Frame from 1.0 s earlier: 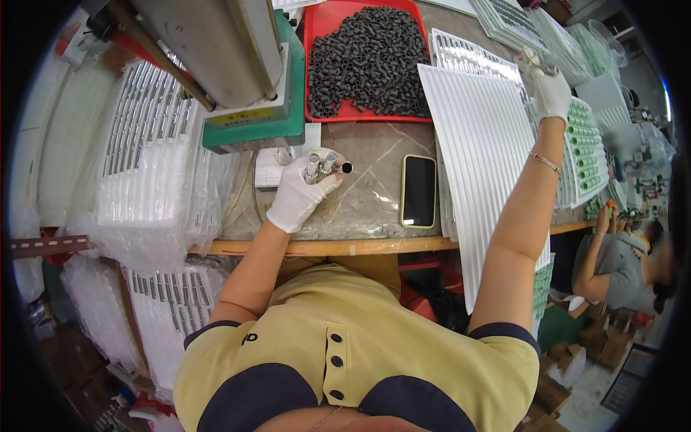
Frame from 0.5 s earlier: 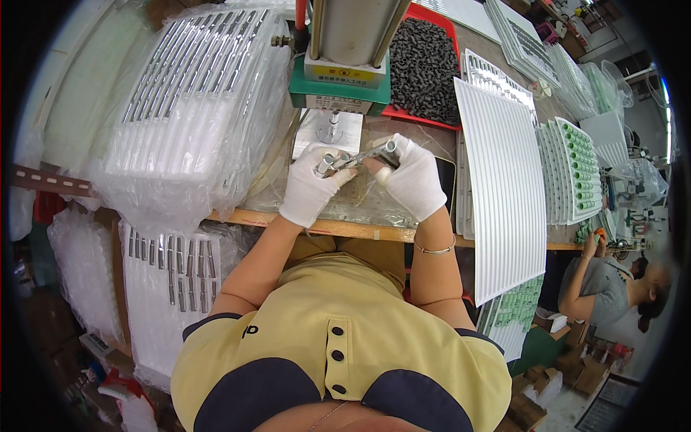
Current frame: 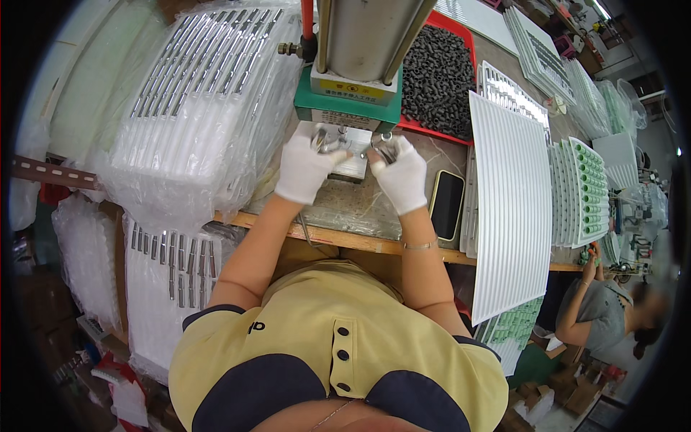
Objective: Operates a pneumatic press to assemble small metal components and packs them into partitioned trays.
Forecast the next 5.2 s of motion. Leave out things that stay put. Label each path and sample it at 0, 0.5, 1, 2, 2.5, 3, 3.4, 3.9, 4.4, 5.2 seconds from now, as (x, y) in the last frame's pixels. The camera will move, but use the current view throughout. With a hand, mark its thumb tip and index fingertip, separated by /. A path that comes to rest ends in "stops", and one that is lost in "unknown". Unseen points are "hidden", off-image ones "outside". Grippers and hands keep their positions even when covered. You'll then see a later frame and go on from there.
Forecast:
bunch of shiny metal tubes: (322, 141) (288, 151) (322, 205) (151, 274) (153, 274) (155, 267) stops
small handful of shiny metal tubes: (383, 148) (346, 141) (358, 203) (337, 220) (347, 216) (364, 219) (473, 208) (503, 233) (543, 189) hidden
empty white ribbed tray: (513, 200) (513, 200) (513, 200) (513, 200) (513, 200) (513, 200) (513, 200) (528, 196) (535, 58) outside
left hand: (349, 156)/(332, 129) (308, 156)/(303, 144) (341, 222)/(332, 207) (164, 276)/(155, 274) (136, 281)/(134, 270) (143, 293)/(139, 276) (161, 294)/(151, 282) (320, 250)/(311, 214) (193, 101)/(227, 78) outside
right hand: (367, 155)/(376, 147) (340, 151)/(354, 137) (346, 206)/(347, 195) (324, 228)/(326, 220) (334, 223)/(335, 215) (352, 225)/(353, 217) (455, 217)/(477, 203) (495, 239)/(505, 230) (549, 189)/(553, 169) (510, 35)/(507, 19)

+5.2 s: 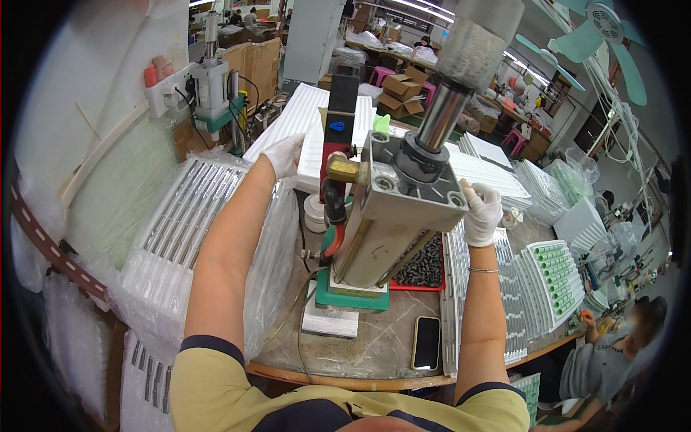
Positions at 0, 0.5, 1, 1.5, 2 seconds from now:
empty white ribbed tray: (373, 146) (338, 99) (332, 130) (317, 132) (319, 133)
left hand: (301, 125)/(314, 131) (301, 136)/(301, 141) (302, 152)/(300, 160) (293, 168)/(290, 170) (302, 152)/(288, 141)
right hand: (465, 193)/(462, 183) (468, 207)/(463, 188) (491, 288)/(491, 278) (474, 298)/(476, 289) (480, 266)/(478, 261)

